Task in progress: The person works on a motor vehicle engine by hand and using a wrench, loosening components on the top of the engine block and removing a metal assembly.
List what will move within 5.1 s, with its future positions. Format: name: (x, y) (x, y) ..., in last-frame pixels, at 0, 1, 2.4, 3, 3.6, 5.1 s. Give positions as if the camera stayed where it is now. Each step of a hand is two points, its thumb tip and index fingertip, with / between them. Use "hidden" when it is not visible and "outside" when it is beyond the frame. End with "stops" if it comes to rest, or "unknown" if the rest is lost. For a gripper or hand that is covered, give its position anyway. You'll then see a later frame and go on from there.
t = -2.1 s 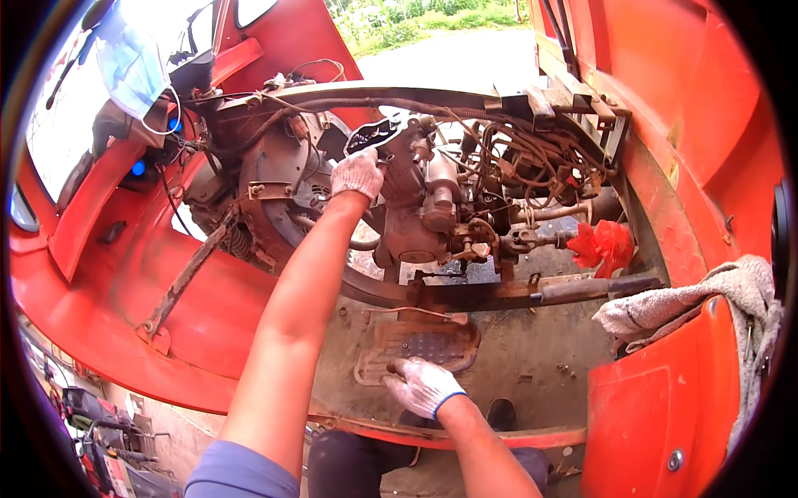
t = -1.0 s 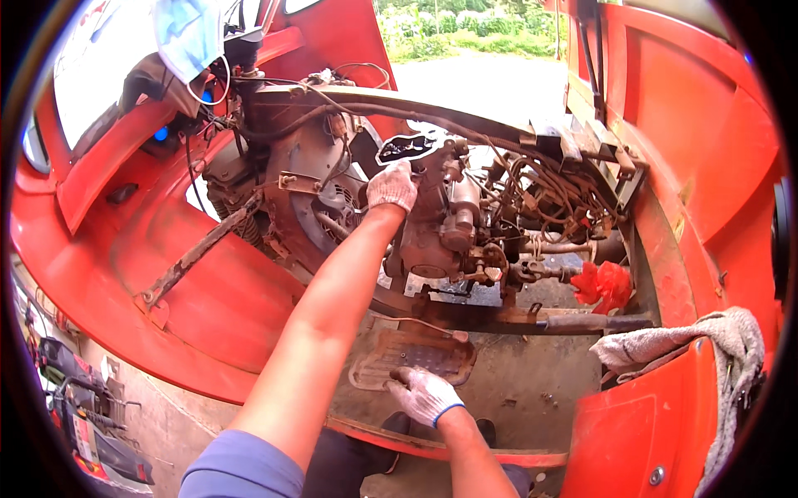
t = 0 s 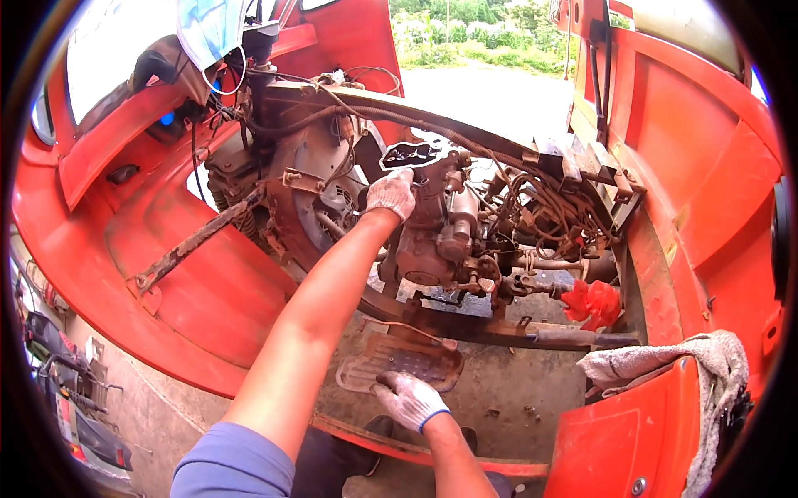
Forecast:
metal engine fitting with a long stem: (419, 183) hidden (424, 185) (423, 187) (421, 188) (521, 237)
left hand: (410, 187)/(405, 181) (420, 187)/(420, 187) (413, 184)/(410, 182) (415, 189)/(409, 183) (413, 188)/(407, 183) (511, 197)/(513, 193)

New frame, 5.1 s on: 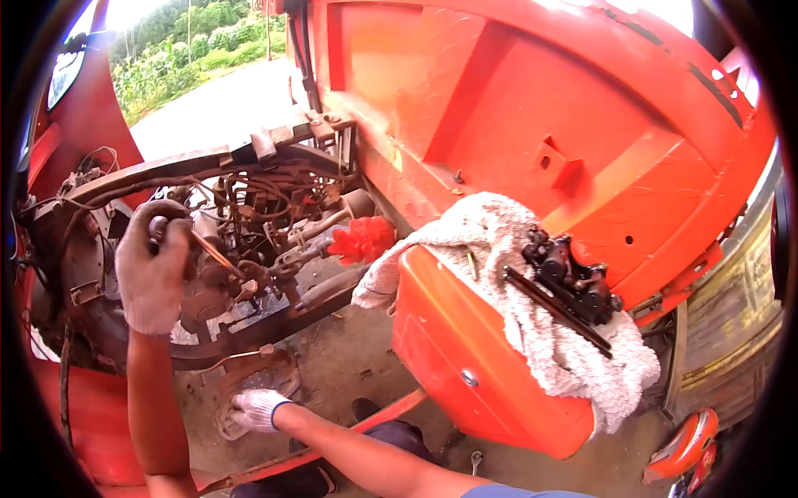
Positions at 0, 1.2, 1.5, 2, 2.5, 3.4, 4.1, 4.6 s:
metal engine fitting with a long stem: (206, 247) (267, 438) (266, 468) (478, 451) hidden hidden hidden hidden
ratchet wrench with red handle: (475, 466) (475, 466) (475, 466) (475, 466) (467, 473) (420, 490) (187, 350) (165, 365)
left hand: (179, 222)/(183, 217) (274, 432)/(267, 416) (224, 459)/(239, 443) outside/(249, 482) outside outside/(350, 492) (156, 321)/(166, 322) (145, 313)/(143, 316)
right hand: (235, 414)/(241, 408) (261, 397)/(253, 389) (293, 480)/(268, 457) (482, 465)/(478, 460) (475, 473)/(480, 470) outside/(431, 494) (199, 367)/(195, 350) (169, 388)/(182, 386)

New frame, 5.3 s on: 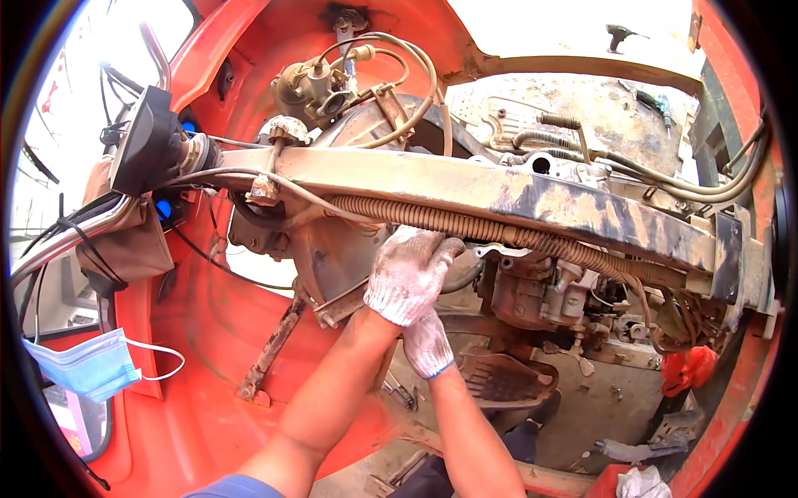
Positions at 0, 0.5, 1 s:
right hand: (399, 321)/(392, 292) (394, 312)/(389, 290) (416, 295)/(395, 290)

